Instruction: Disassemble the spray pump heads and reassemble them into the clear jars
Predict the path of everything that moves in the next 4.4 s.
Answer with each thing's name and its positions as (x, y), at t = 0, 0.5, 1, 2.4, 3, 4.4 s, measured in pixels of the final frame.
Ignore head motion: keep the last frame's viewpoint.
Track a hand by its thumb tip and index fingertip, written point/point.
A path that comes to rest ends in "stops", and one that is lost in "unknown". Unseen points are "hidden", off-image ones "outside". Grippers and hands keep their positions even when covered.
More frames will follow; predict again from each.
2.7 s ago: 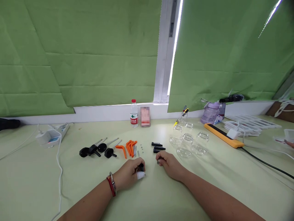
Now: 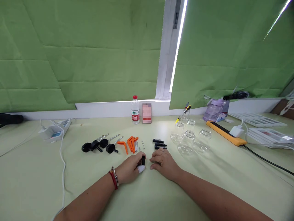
black pump tube: (142, 161) (143, 161) (143, 161) (145, 163) (147, 164) (143, 167)
small metal spring: (150, 163) (152, 163) hidden hidden (151, 157) hidden
right hand: (150, 167)/(149, 164) (151, 163)/(150, 162) (151, 161)/(151, 164) (156, 154)/(156, 152) (153, 155)/(150, 152) (150, 165)/(144, 162)

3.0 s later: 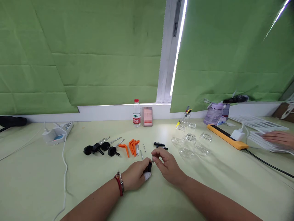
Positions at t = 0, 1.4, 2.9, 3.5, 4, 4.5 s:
black pump tube: (148, 168) (145, 170) (132, 176) (129, 164) stops
black pump tube: (161, 151) (161, 151) (153, 168) (156, 170) (152, 171) (146, 171)
small metal spring: hidden hidden (161, 151) (160, 150) (159, 153) (152, 160)
left hand: (148, 174)/(150, 170) (148, 169)/(148, 165) (138, 162)/(141, 159) (147, 177)/(156, 180) (144, 174)/(154, 173) (148, 170)/(148, 170)
right hand: (155, 157)/(152, 155) (152, 168)/(146, 165) (157, 168)/(154, 167) (164, 152)/(159, 153) (162, 154)/(157, 155) (155, 160)/(149, 157)

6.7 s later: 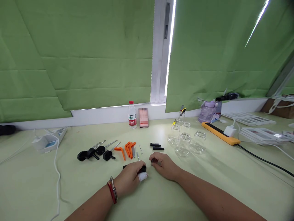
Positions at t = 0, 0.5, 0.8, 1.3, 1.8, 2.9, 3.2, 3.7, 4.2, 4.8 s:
small metal spring: (152, 163) (156, 156) (152, 160) (150, 160) (149, 162) (150, 160) (150, 162) (147, 166) hidden hidden
left hand: (145, 174)/(143, 175) (145, 174)/(144, 174) (145, 174)/(145, 175) (145, 174)/(143, 175) (145, 175)/(144, 175) (146, 175)/(145, 176) (147, 175)/(145, 176) (149, 174)/(150, 173) (150, 174)/(151, 171) (147, 175)/(148, 175)
right hand: (155, 164)/(150, 162) (159, 159)/(154, 154) (158, 159)/(154, 158) (154, 165)/(152, 167) (151, 162)/(148, 166) (153, 159)/(148, 159) (155, 161)/(150, 164) (151, 169)/(146, 164) (150, 168)/(145, 165) (149, 172)/(147, 174)

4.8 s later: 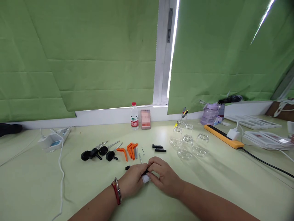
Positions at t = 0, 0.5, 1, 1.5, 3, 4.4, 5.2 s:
black pump tube: (146, 173) (146, 172) (144, 172) (137, 175) (129, 178) hidden hidden
black pump tube: (160, 150) (160, 150) (160, 150) (160, 150) (161, 151) (142, 171) (142, 172)
small metal spring: hidden hidden hidden hidden hidden (159, 153) (154, 158)
left hand: (149, 176)/(150, 177) (148, 173)/(147, 177) (139, 167)/(141, 170) (132, 166)/(136, 169) (133, 171)/(134, 172) (147, 176)/(144, 177) (147, 178)/(144, 177)
right hand: (151, 174)/(149, 175) (151, 173)/(148, 173) (148, 186)/(141, 169) (146, 190)/(137, 182) (165, 154)/(162, 152) (163, 154)/(158, 154) (157, 159)/(150, 157)

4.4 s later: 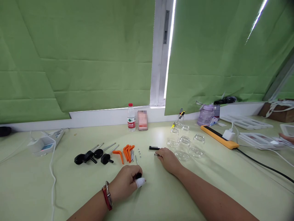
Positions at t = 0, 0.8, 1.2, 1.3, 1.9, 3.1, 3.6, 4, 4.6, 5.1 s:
small metal spring: (156, 155) (150, 161) (153, 162) (153, 163) (154, 164) hidden hidden hidden hidden hidden
left hand: (143, 180)/(140, 181) (143, 182)/(140, 181) (143, 182)/(141, 182) (143, 183)/(142, 182) (144, 181)/(143, 182) (144, 180)/(146, 177) stops
right hand: (160, 156)/(155, 156) (154, 162)/(147, 160) (156, 164)/(151, 162) (157, 164)/(151, 162) (157, 164)/(152, 161) (156, 166)/(154, 169) (155, 165)/(154, 169) (149, 167)/(145, 170) (148, 171)/(142, 174) (147, 171)/(143, 176)

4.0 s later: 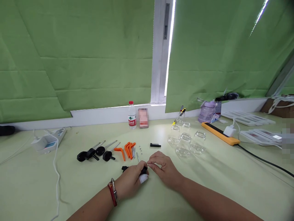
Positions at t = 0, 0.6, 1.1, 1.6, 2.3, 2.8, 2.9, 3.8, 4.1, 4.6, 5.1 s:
black pump tube: (144, 171) (144, 171) (144, 171) (144, 171) (144, 172) (144, 171) (144, 171) (148, 180) (150, 182) (146, 183) (134, 180)
small metal spring: hidden hidden hidden (158, 162) (149, 163) hidden hidden hidden hidden hidden hidden
left hand: (146, 175)/(147, 174) (146, 175)/(146, 174) (146, 175)/(147, 174) (146, 176)/(147, 174) (146, 176)/(147, 174) (147, 175)/(148, 173) (146, 175)/(147, 174) (148, 192)/(156, 170) (150, 195)/(154, 173) (145, 194)/(150, 177) (132, 189)/(136, 181)
right hand: (150, 163)/(146, 166) (149, 167)/(144, 170) (148, 167)/(144, 172) (156, 163)/(154, 161) (152, 165)/(147, 160) (149, 172)/(142, 170) (148, 173)/(144, 172) (149, 170)/(152, 165) (148, 171)/(150, 167) (149, 173)/(148, 169) (161, 149)/(157, 146)

